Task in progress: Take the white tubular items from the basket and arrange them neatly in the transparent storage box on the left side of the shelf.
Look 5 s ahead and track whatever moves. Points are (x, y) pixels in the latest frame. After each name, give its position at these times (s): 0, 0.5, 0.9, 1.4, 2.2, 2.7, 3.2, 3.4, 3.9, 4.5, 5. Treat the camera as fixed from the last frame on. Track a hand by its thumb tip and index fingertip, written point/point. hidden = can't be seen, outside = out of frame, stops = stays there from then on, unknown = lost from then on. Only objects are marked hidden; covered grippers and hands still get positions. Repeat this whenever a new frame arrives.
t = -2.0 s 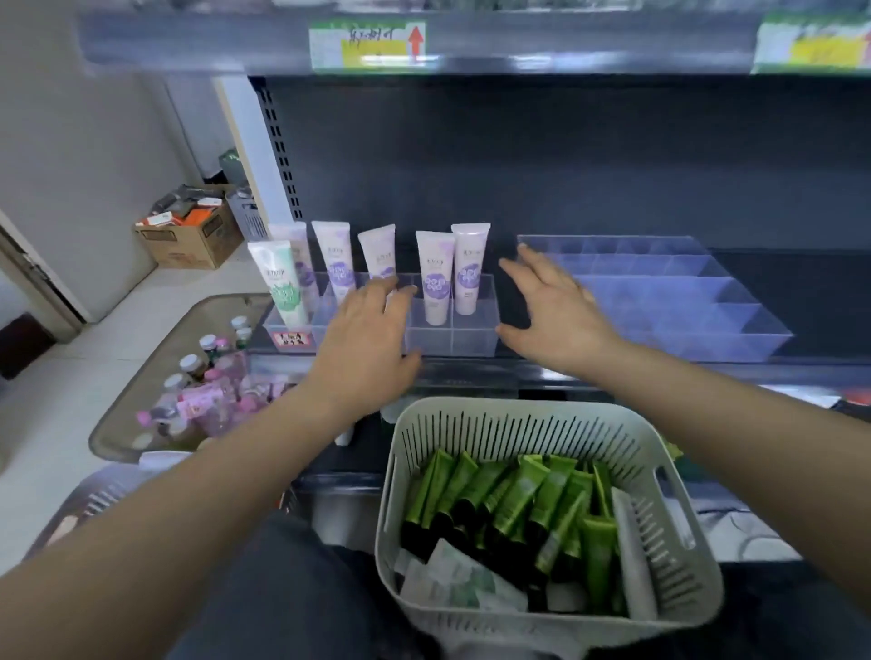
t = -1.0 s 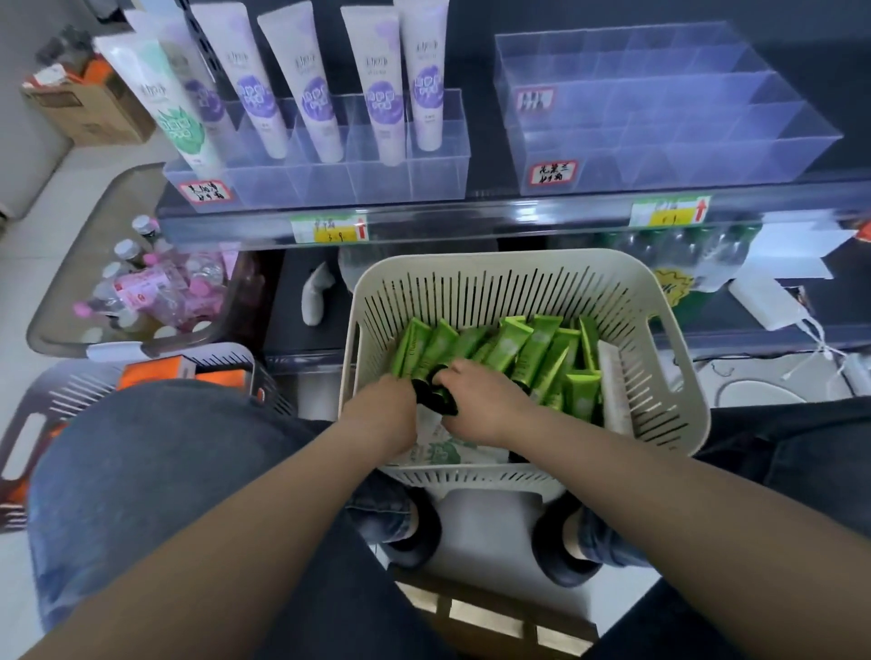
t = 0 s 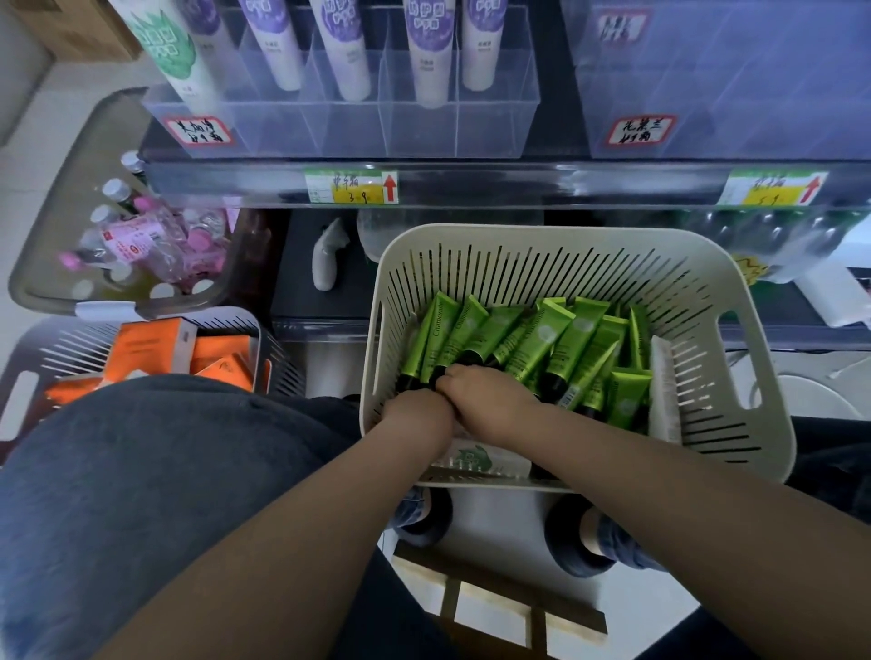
white tube with green leaf print: (472, 457) (485, 451) (500, 440) (451, 377) (280, 138) outside outside (231, 5) (240, 32) stops
white tube with green leaf print: hidden (501, 424) (519, 413) (499, 363) (406, 169) outside (336, 1) (340, 31) (323, 31) (319, 28) (316, 25)
left hand: (425, 423)/(428, 417) (442, 414)/(446, 408) (483, 407)/(478, 406) (437, 324)/(440, 325) outside/(252, 23) outside outside outside outside outside outside
right hand: (453, 408)/(442, 396) (488, 395)/(481, 395) (528, 392)/(524, 396) (516, 328)/(516, 329) (424, 60)/(415, 58) outside outside outside outside outside outside

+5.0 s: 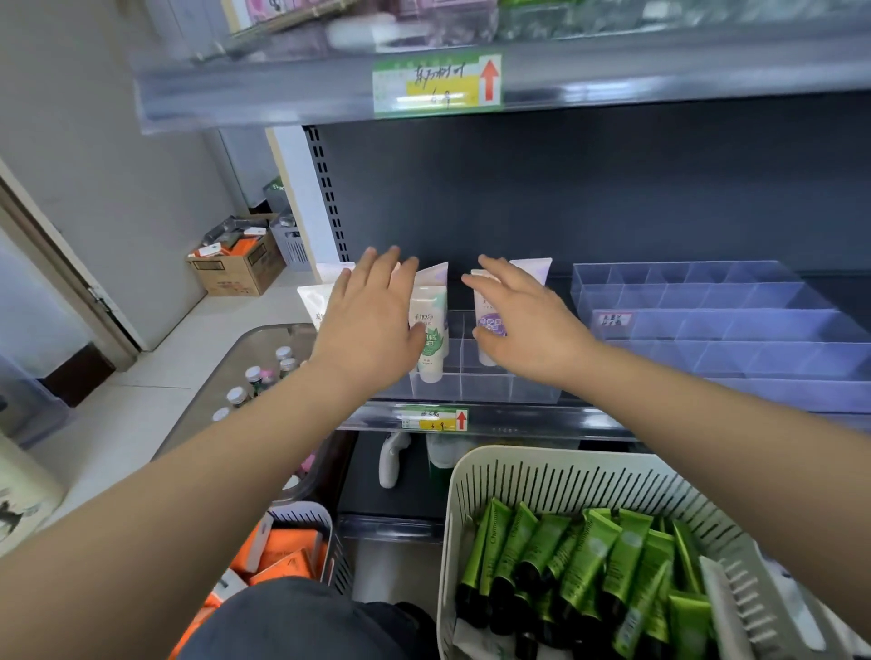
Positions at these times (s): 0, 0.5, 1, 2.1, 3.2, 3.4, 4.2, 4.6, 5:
white tube with green leaf print: (479, 642) (479, 642) (479, 642) outside outside outside outside stops
white tube with green leaf print: (725, 608) (725, 608) (725, 608) (727, 645) (723, 656) (723, 658) outside (727, 649) (725, 649)
left hand: (421, 318)/(410, 252) (499, 416)/(486, 338) (535, 543)/(518, 471) (478, 619)/(477, 608) (472, 637)/(472, 632) (472, 633)/(474, 634) (491, 652)/(498, 640) outside outside/(495, 659)
right hand: (474, 324)/(463, 268) (538, 415)/(528, 338) (597, 541)/(578, 458) (734, 597)/(717, 582) (720, 583)/(709, 574) (720, 584)/(708, 573) (724, 570)/(727, 577) (725, 568)/(726, 573) (730, 570)/(732, 571)

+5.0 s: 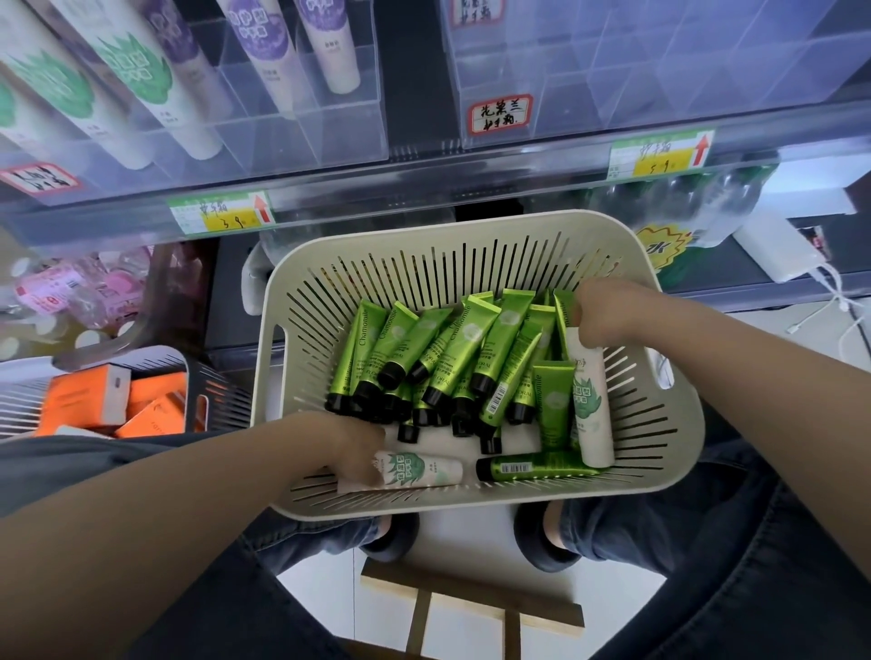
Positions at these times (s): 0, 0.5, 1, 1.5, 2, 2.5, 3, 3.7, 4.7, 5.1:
white tube with green leaf print: (404, 469) (380, 457) (343, 381) (145, 123) outside (190, 35) (185, 31) hidden (231, 59) (231, 59)
white tube with green leaf print: (588, 397) (576, 400) (518, 342) (331, 107) outside (320, 28) (330, 33) (338, 38) stops
left hand: (384, 479)/(375, 448) (368, 447)/(355, 435) (320, 339)/(320, 342) (91, 5)/(127, 35) outside outside outside outside (446, 337)/(441, 247) (468, 352)/(474, 291)
right hand: (598, 329)/(598, 329) (586, 345)/(576, 341) (514, 271)/(497, 274) outside outside outside outside outside (518, 331)/(521, 228) (527, 338)/(531, 286)

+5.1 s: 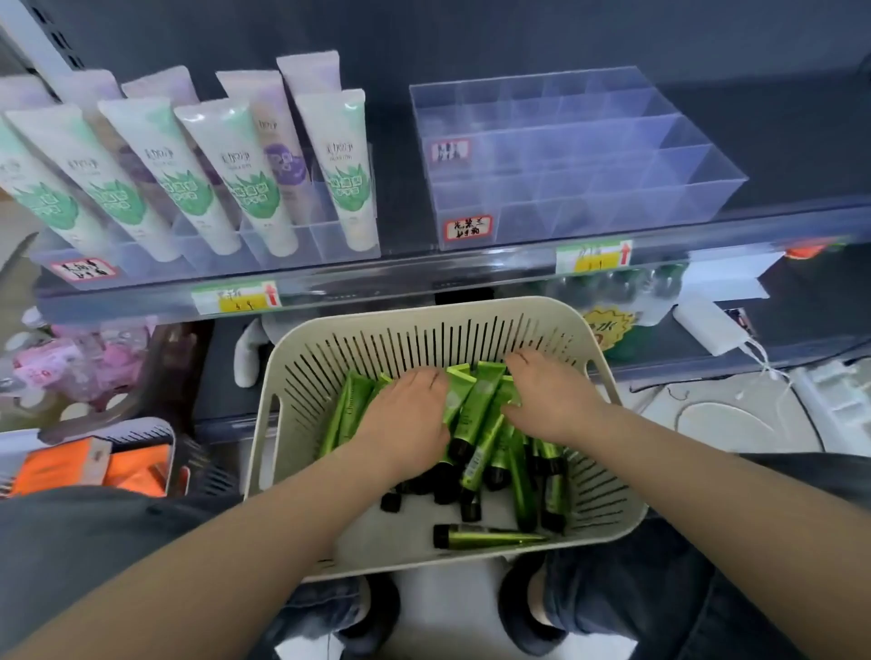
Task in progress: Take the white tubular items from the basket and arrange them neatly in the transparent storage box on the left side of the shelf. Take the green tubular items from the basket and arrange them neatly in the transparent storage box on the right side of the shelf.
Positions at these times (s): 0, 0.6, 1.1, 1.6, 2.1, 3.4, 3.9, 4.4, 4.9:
green tube with black cap: (450, 401) (431, 444) (420, 468) (422, 451) (447, 377) (468, 65) (448, 41) (431, 26) (423, 65)
green tube with black cap: (475, 411) (472, 418) (477, 412) (480, 421) (493, 361) (507, 44) (483, 5) (465, 5) (450, 54)
left hand: (447, 418)/(451, 364) (458, 395)/(470, 370) (438, 402)/(442, 405) (429, 396)/(439, 399) (455, 316)/(465, 316) outside outside outside outside
right hand: (499, 405)/(501, 359) (477, 381)/(489, 365) (478, 389)/(486, 360) (480, 398)/(479, 380) (482, 330)/(475, 311) outside outside outside (451, 18)/(441, 13)

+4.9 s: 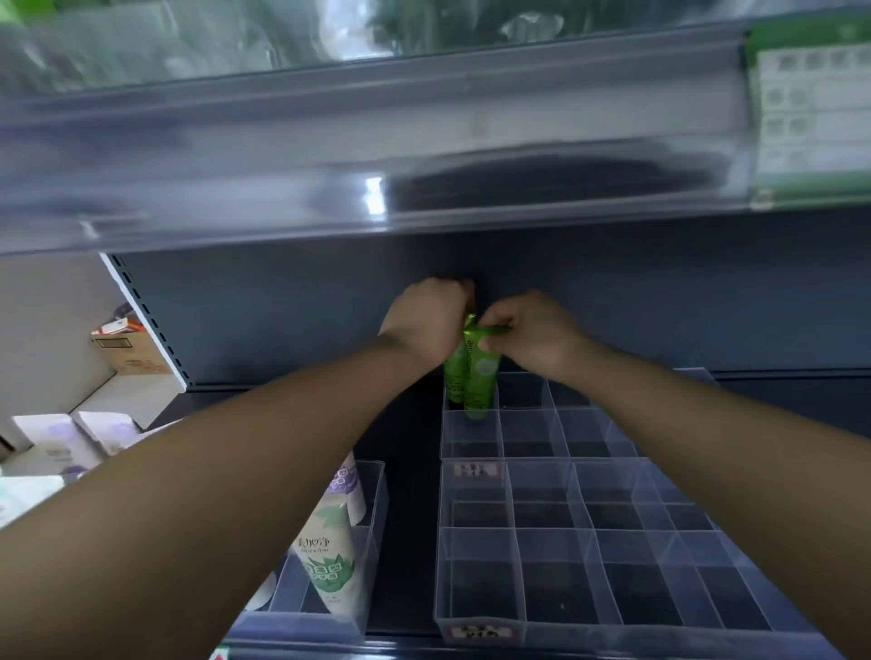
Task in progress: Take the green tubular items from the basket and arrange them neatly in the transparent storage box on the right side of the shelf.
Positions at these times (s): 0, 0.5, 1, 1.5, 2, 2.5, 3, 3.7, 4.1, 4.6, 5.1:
green tube with black cap: (457, 365) (457, 372) (458, 387) stops
left hand: (452, 309)/(466, 307) (433, 326)/(457, 315) (439, 366)/(443, 316) (469, 470)/(459, 369) outside/(454, 649) outside outside outside outside outside outside
right hand: (483, 343)/(474, 337) (497, 347)/(477, 335) (484, 383)/(478, 328) (477, 482)/(482, 357) outside/(494, 644) outside outside outside outside outside outside

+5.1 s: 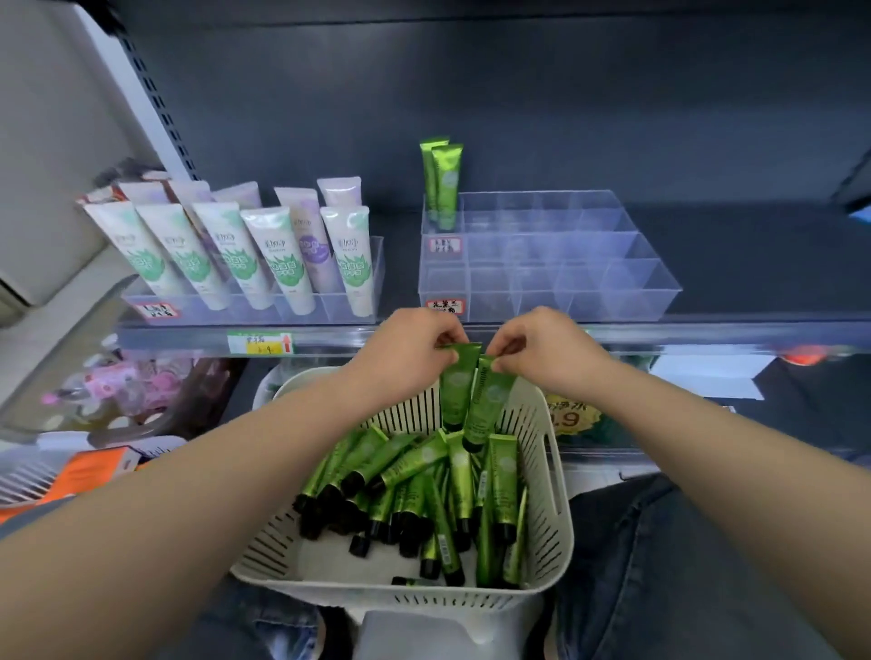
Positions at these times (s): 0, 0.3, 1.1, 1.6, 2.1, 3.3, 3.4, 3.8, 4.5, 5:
green tube with black cap: (457, 386) (462, 320) (478, 179) (484, 158) (485, 161) (475, 175) (475, 176) (474, 171) (474, 163) (473, 155)
green tube with black cap: (487, 403) (498, 343) (522, 189) (513, 158) (505, 160) (493, 181) (492, 182) (488, 178) (486, 161) (486, 161)
left hand: (456, 353)/(464, 340) (458, 284)/(469, 281) (466, 142)/(473, 137) (475, 127)/(485, 124) (479, 133)/(488, 131) (459, 135)/(475, 133) (456, 134)/(473, 130) (461, 133)/(476, 126) (476, 148)/(476, 110) (452, 200)/(440, 151)
right hand: (489, 366)/(483, 359) (503, 302)/(501, 302) (535, 150)/(529, 148) (527, 125)/(519, 124) (516, 132)/(505, 135) (506, 144)/(492, 148) (505, 146)/(492, 147) (502, 147)/(493, 138) (474, 161)/(479, 119) (459, 204)/(473, 144)

